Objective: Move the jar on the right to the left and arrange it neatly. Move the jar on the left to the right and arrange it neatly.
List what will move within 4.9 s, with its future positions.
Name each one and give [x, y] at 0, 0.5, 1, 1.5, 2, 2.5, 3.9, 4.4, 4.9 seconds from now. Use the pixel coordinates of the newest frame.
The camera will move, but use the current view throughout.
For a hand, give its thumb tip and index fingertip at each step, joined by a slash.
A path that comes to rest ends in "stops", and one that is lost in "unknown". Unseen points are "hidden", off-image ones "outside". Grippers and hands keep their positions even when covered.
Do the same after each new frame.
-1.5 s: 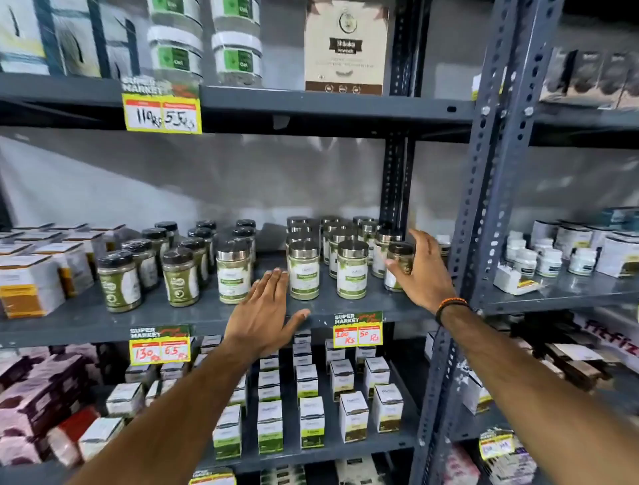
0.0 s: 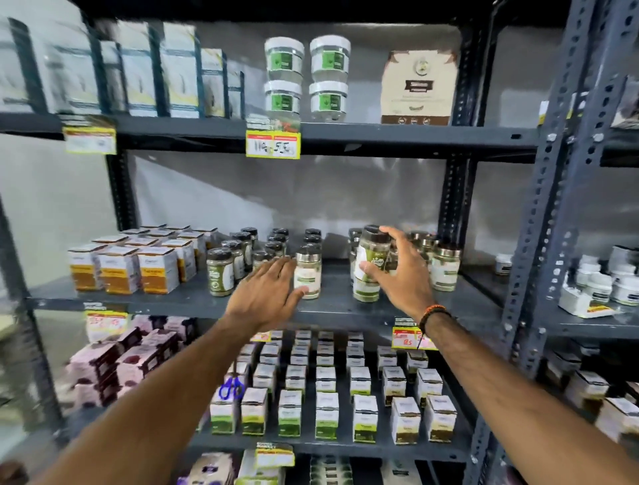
green-label jar with dark lid: [372, 256] [286, 278] [282, 281] stops
white-label jar with silver lid: [308, 273] [308, 273] [308, 273] [308, 273] [308, 273] [309, 272] [461, 285] [457, 282] [456, 278]
left hand: [304, 284]/[291, 259] [211, 292]/[198, 271] [210, 300]/[200, 288] [208, 302]/[200, 290] [208, 302]/[200, 289] [207, 302]/[199, 289] [366, 305]/[348, 284] [363, 306]/[347, 292] [364, 306]/[346, 293]
right hand: [363, 262]/[383, 227] [276, 285]/[293, 249] [273, 290]/[292, 252] [271, 301]/[298, 267] [305, 262]/[320, 239] [304, 275]/[317, 246] [461, 287]/[471, 260] [440, 306]/[464, 287] [444, 301]/[462, 292]

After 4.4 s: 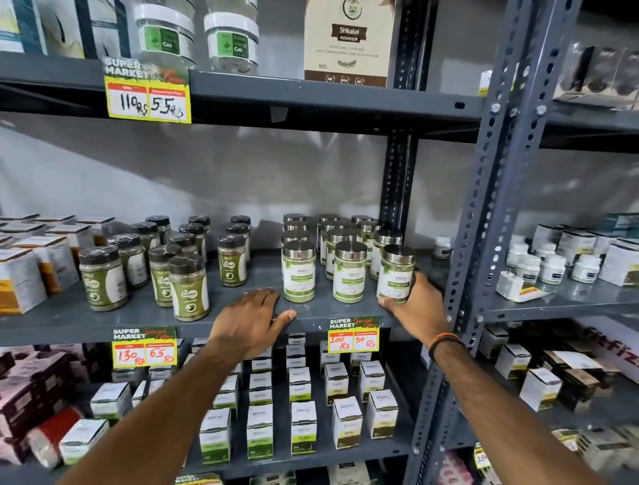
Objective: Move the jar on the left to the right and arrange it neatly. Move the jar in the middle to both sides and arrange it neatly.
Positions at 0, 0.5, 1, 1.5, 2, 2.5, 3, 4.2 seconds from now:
green-label jar with dark lid: [188, 287] [188, 287] [188, 287] [188, 287] [188, 287] [189, 287] [220, 277] [231, 272]
left hand: [291, 310]/[275, 292] [292, 310]/[274, 294] [292, 310]/[273, 292] [298, 296]/[283, 265] [123, 256]/[107, 220] [82, 315]/[63, 288] [85, 321]/[71, 307] [82, 321]/[71, 304]
right hand: [379, 302]/[404, 279] [384, 295]/[403, 283] [385, 295]/[403, 284] [370, 293]/[399, 263] [206, 280]/[234, 233] [170, 307]/[196, 250] [201, 299]/[224, 247] [211, 304]/[233, 287]

